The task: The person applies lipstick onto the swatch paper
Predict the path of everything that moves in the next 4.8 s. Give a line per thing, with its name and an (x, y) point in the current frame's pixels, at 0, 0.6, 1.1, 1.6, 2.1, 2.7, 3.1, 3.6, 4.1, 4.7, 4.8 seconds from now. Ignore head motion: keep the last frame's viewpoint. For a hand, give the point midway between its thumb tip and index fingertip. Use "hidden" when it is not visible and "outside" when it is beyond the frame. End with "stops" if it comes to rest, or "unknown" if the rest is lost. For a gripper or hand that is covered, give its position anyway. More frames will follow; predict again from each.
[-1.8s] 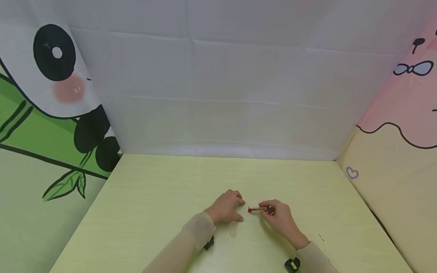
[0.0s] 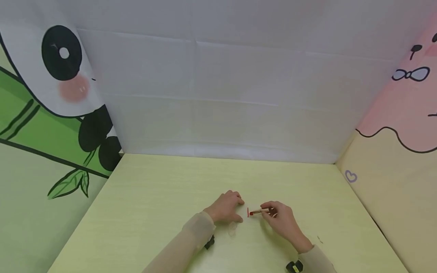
gold lipstick tube: (262, 211) (259, 209) (257, 209) (248, 212) (242, 210) (237, 208) (237, 207) (236, 207) (235, 210) stops
left hand: (237, 211) (233, 207) (229, 206) (220, 209) (214, 211) (214, 213) stops
right hand: (255, 209) (253, 208) (250, 208) (242, 211) (235, 210) (230, 207) (229, 206) (228, 207) (226, 209) stops

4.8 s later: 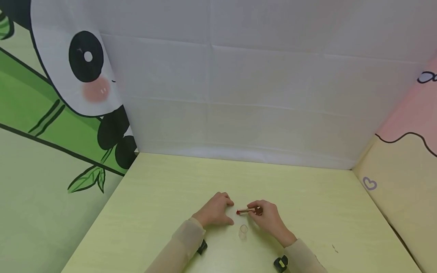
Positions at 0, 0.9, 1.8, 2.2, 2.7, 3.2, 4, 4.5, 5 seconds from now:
left hand: (228, 213) (228, 212) (228, 213) (228, 212) (230, 208) (230, 206) (235, 209) (238, 210) (238, 209)

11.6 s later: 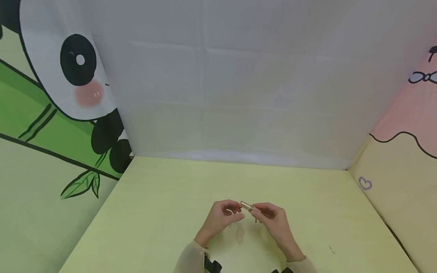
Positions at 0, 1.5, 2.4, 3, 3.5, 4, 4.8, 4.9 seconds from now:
clear plastic lipstick cap: (240, 234) (239, 234) (234, 226) (234, 218) (239, 208) (238, 207) (244, 209) (243, 209)
left hand: (237, 211) (235, 236) (231, 227) (233, 217) (237, 207) stops

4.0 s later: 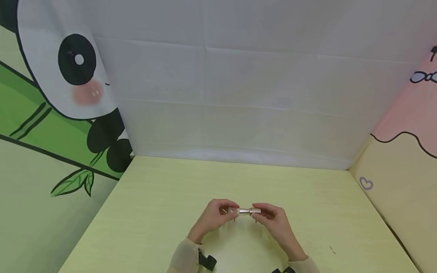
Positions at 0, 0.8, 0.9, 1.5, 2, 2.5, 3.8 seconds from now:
gold lipstick tube: (250, 211) (249, 213) (248, 214) (239, 225) (243, 222) (245, 224) (238, 239)
clear plastic lipstick cap: (234, 211) (239, 213) (239, 214) (231, 224) (241, 218) (244, 221) (238, 237)
left hand: (233, 210) (235, 212) (235, 213) (226, 222) (236, 218) (241, 222) (234, 239)
right hand: (246, 209) (243, 212) (243, 212) (233, 224) (234, 225) (236, 228) (228, 242)

